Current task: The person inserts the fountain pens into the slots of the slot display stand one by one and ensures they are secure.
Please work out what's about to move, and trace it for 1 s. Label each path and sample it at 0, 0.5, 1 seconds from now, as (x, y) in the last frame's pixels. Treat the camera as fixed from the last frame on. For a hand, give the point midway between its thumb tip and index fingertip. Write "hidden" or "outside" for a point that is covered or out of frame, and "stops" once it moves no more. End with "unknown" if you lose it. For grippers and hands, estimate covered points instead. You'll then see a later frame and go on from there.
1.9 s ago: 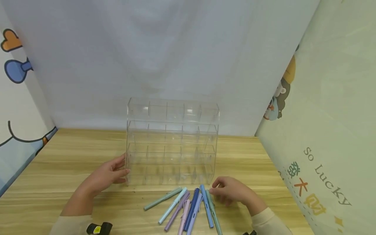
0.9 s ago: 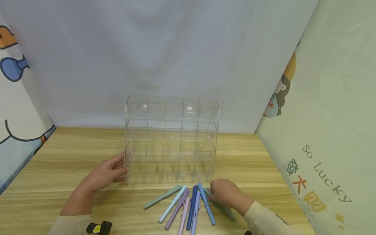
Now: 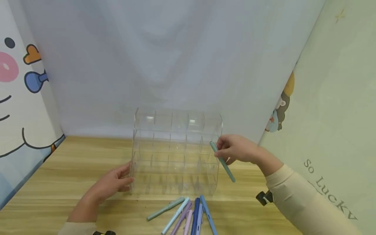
green fountain pen: (223, 162) (214, 118) (202, 89)
right hand: (213, 152) (207, 109) (199, 81)

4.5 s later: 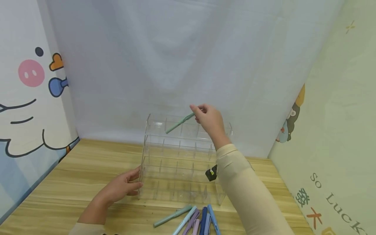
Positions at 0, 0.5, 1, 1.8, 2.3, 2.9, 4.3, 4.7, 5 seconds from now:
sky blue fountain pen: (214, 220) (214, 220) (214, 220) (214, 220) (214, 220) (215, 224) (227, 223) (229, 212) (231, 191)
right hand: (190, 108) (220, 100) (237, 133) (222, 186) (216, 194) (212, 211) (217, 211) (218, 199) (223, 182)

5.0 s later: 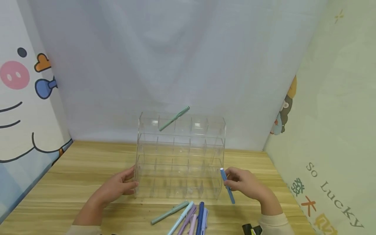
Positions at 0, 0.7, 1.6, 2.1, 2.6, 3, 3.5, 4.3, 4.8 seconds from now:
sky blue fountain pen: (227, 185) (229, 151) (216, 101) (203, 103) (199, 111) (198, 114) (196, 116) (191, 120) (191, 121)
right hand: (219, 176) (221, 145) (213, 96) (202, 99) (201, 101) (200, 104) (199, 105) (196, 111) (196, 111)

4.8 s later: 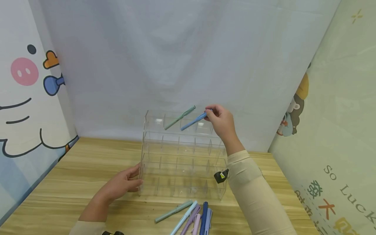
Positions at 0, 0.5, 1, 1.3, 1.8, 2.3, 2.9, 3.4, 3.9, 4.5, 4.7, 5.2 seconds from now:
periwinkle fountain pen: (209, 222) (209, 222) (209, 222) (209, 222) (209, 222) (209, 222) (209, 222) (208, 224) (208, 225) (215, 224) (216, 224) (220, 221)
right hand: (202, 110) (211, 105) (231, 129) (234, 147) (226, 166) (218, 180) (206, 199) (204, 206) (204, 207) (206, 206) (207, 204) (206, 199)

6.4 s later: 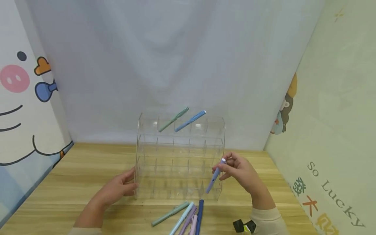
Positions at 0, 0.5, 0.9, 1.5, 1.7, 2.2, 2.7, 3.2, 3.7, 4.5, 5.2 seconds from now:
periwinkle fountain pen: (216, 176) (226, 138) (225, 122) (223, 106) (220, 106) (215, 112) (209, 119) stops
right hand: (217, 162) (223, 119) (222, 103) (221, 89) (219, 89) (214, 96) (210, 105) (209, 109) (211, 111) (233, 110) (233, 146)

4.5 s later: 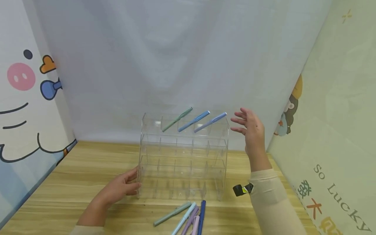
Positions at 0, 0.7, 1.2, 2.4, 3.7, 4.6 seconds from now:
navy blue fountain pen: (201, 218) (201, 218) (201, 218) (202, 219) (198, 221) (210, 178)
right hand: (238, 110) (237, 147) (220, 166) (199, 201) (206, 208) (220, 167)

